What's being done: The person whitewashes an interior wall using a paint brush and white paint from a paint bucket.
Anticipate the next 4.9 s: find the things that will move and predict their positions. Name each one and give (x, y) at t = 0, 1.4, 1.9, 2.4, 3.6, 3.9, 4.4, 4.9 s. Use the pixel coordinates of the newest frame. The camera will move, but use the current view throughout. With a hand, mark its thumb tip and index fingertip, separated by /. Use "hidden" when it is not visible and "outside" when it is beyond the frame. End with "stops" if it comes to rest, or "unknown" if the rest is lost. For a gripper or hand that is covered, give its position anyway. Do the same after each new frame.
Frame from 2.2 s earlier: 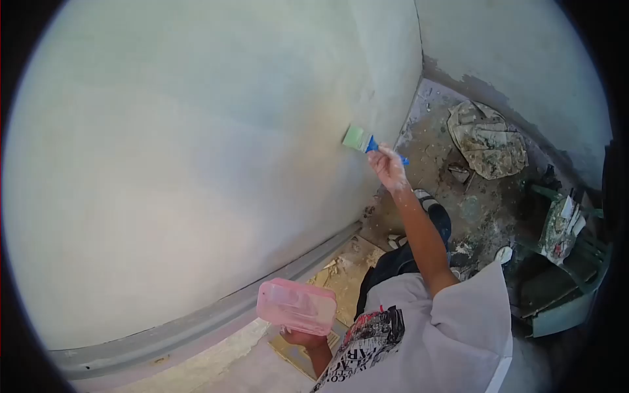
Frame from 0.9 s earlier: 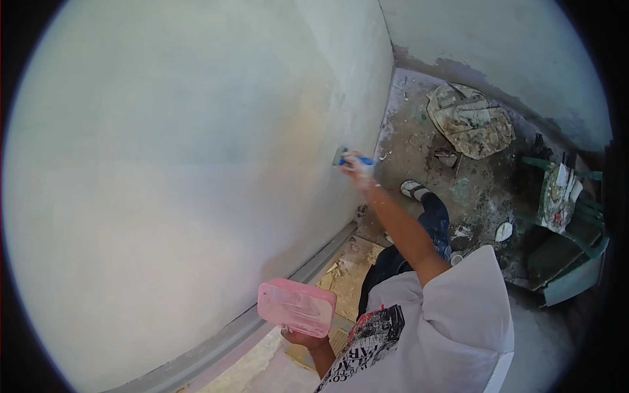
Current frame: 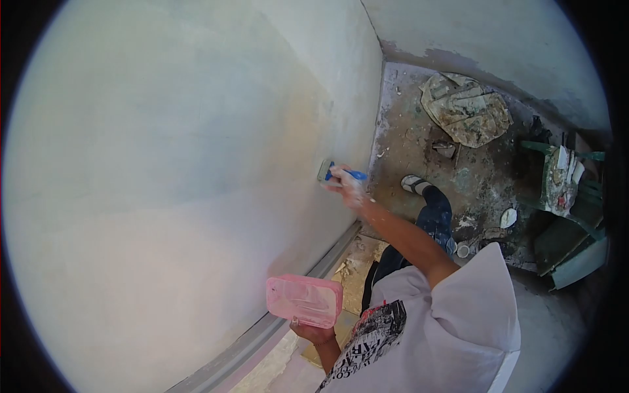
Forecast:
blue-handled paint brush: (338, 172) (344, 165) (316, 182) (278, 336) (297, 303) (346, 259) (303, 135) (306, 130)
pink plastic paint tub: (304, 301) (306, 308) (300, 301) (278, 301) (289, 287) (290, 282) (288, 276) (284, 281)
left hand: (288, 316)/(293, 293) (297, 328)/(295, 307) (294, 325)/(283, 308) (289, 325)/(264, 311) (295, 308)/(269, 290) (289, 307)/(266, 286) (287, 305)/(258, 283) (279, 312)/(251, 283)
right hand: (333, 170)/(333, 168) (348, 159)/(346, 156) (325, 180)/(321, 175) (285, 337)/(272, 334) (299, 305)/(295, 299) (361, 257)/(352, 249) (305, 131)/(299, 128) (306, 124)/(301, 120)

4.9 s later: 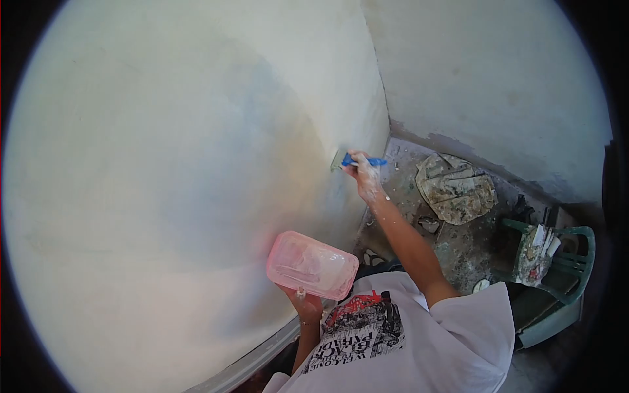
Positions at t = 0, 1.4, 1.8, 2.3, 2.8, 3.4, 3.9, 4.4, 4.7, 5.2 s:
blue-handled paint brush: (353, 160) (346, 137) (365, 143) (346, 88) (346, 147) (364, 191) (470, 278) (462, 328) (501, 316) (556, 264)
pink plastic paint tub: (312, 265) (305, 274) (303, 278) (307, 278) (307, 268) (310, 265) (340, 256) (404, 238) (477, 249) (546, 243)
left hand: (303, 288)/(276, 266) (294, 299)/(279, 280) (291, 301)/(276, 282) (292, 300)/(283, 281) (287, 293)/(285, 272) (292, 286)/(279, 262) (322, 258)/(321, 244) (389, 243)/(383, 212) (472, 248)/(467, 223) (552, 238)/(539, 225)
right hand: (354, 155)/(350, 153) (346, 132)/(343, 130) (365, 136)/(362, 134) (359, 90)/(351, 86) (346, 140)/(343, 141) (358, 183)/(361, 186) (469, 267)/(469, 269) (466, 321)/(466, 323) (507, 310)/(504, 312) (558, 262)/(557, 261)

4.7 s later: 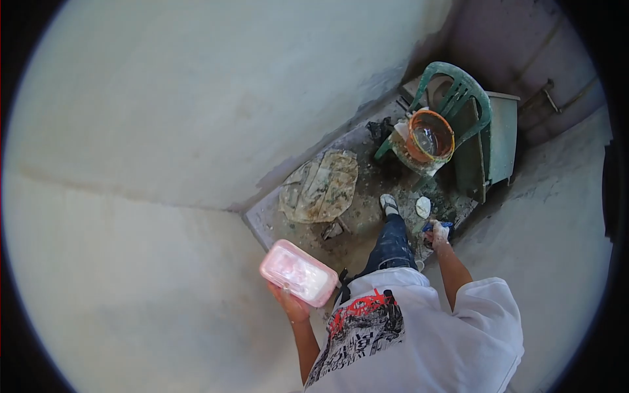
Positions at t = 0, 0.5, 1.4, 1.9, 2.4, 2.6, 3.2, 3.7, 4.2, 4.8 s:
blue-handled paint brush: (434, 227) (435, 127) (436, 130) (446, 123) (453, 113) (449, 107) (433, 132) (432, 128) (427, 128) (425, 132)
pink plastic paint tub: (299, 273) (387, 153) (398, 142) (420, 108) (409, 117) (408, 120) (407, 122) (405, 125) stops
left hand: (285, 285)/(273, 268) (382, 149)/(366, 152) (395, 136)/(378, 143) (418, 106)/(405, 104) (405, 113)/(394, 113) (403, 118)/(393, 117) (402, 119)/(392, 119) (400, 123)/(391, 123) stops
right hand: (431, 219)/(433, 222) (435, 123)/(434, 125) (436, 128)/(434, 128) (449, 121)/(448, 122) (458, 109)/(454, 111) (455, 103)/(452, 105) (427, 133)/(430, 131) (428, 135)/(431, 133) (424, 134)/(426, 136) (424, 136)/(425, 133)

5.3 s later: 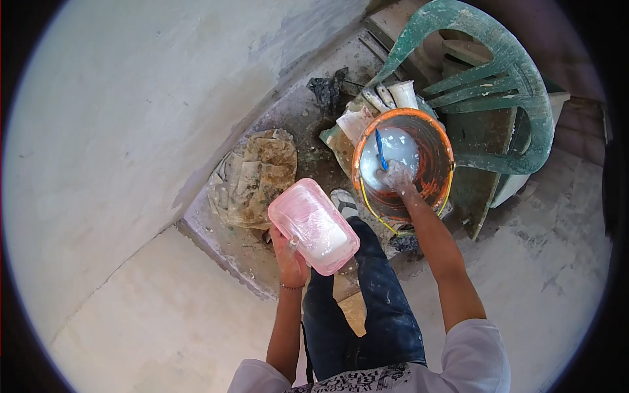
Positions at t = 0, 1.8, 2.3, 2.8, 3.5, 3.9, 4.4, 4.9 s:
blue-handled paint brush: (381, 156) (450, 23) (429, 39) (403, 80) (295, 211) (305, 200) (294, 187) (299, 174)
pink plastic paint tub: (313, 226) (275, 271) (279, 267) (279, 247) (302, 225) (297, 231) (291, 220) (297, 203)
left hand: (296, 236)/(285, 214) (254, 288)/(245, 258) (258, 286)/(250, 256) (257, 264)/(250, 236) (280, 232)/(275, 204) (272, 243)/(272, 217) (268, 231)/(270, 210) (278, 212)/(272, 193)
right hand: (377, 169)/(387, 169) (448, 9)/outside (416, 27)/(408, 14) (389, 75)/(389, 71) (290, 225)/(292, 204) (434, 156)/(440, 145) (437, 186)/(444, 186) (447, 190)/(448, 176)

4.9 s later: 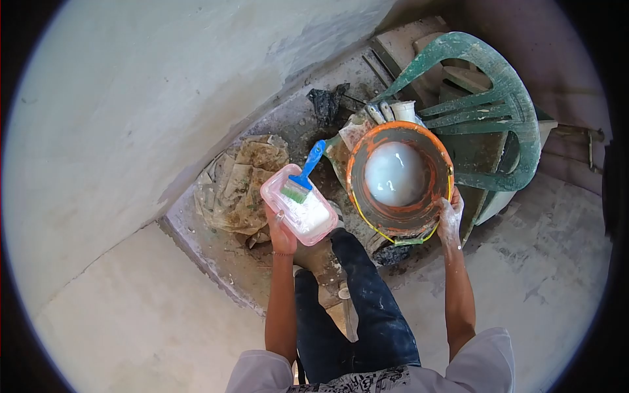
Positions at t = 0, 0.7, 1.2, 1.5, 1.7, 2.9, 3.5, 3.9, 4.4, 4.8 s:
blue-handled paint brush: (303, 176) (326, 171) (334, 171) (335, 169) (336, 167) (316, 165) (288, 167) (312, 177) (324, 168) (331, 168)
pink plastic paint tub: (299, 204) (317, 199) (323, 198) (326, 196) (326, 196) (314, 195) (290, 201) (309, 204) (319, 197) (322, 197)
orange bucket with yellow handle: (399, 180) (408, 198) (409, 199) (408, 200) (407, 203) (418, 184) (418, 166) (410, 183) (410, 195) (409, 202)
left hand: (280, 211)/(274, 193) (303, 206)/(294, 186) (311, 206)/(300, 187) (315, 204)/(303, 185) (315, 203)/(305, 185) (298, 205)/(290, 188) (266, 217)/(269, 196) (290, 213)/(282, 197) (304, 208)/(293, 189) (310, 207)/(298, 187)
right hand: (439, 200)/(441, 188) (463, 222)/(467, 215) (466, 226)/(470, 219) (467, 228)/(471, 222) (467, 229)/(469, 222) (469, 213)/(474, 198) (441, 202)/(451, 189) (459, 210)/(464, 200) (472, 228)/(480, 222) (473, 234)/(480, 231)

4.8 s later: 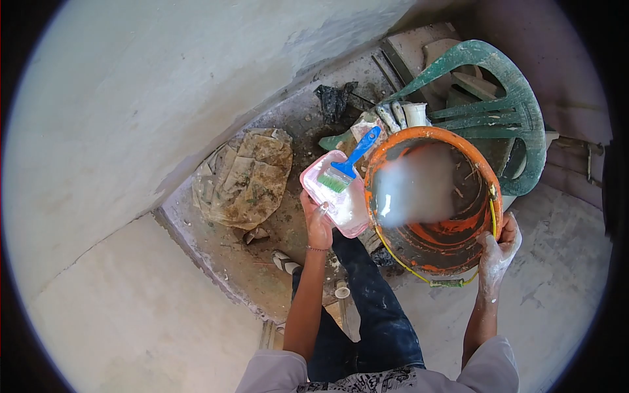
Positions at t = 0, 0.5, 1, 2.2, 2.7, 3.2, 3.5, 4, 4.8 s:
blue-handled paint brush: (347, 164) (349, 168) (311, 167) (143, 375) hidden hidden outside outside outside
pink plastic paint tub: (337, 194) (338, 197) (311, 201) outside outside outside outside outside outside
orange bucket with yellow handle: (433, 200) (433, 206) (430, 178) (425, 201) (425, 201) (425, 201) (425, 201) (425, 201) hidden
left hand: (325, 203)/(311, 182) (327, 207)/(313, 185) (286, 214)/(288, 196) outside/(151, 375) outside outside outside unknown
right hand: (487, 234)/(494, 232) (486, 238)/(495, 233) (462, 211)/(469, 191) (417, 249)/(466, 181) unknown

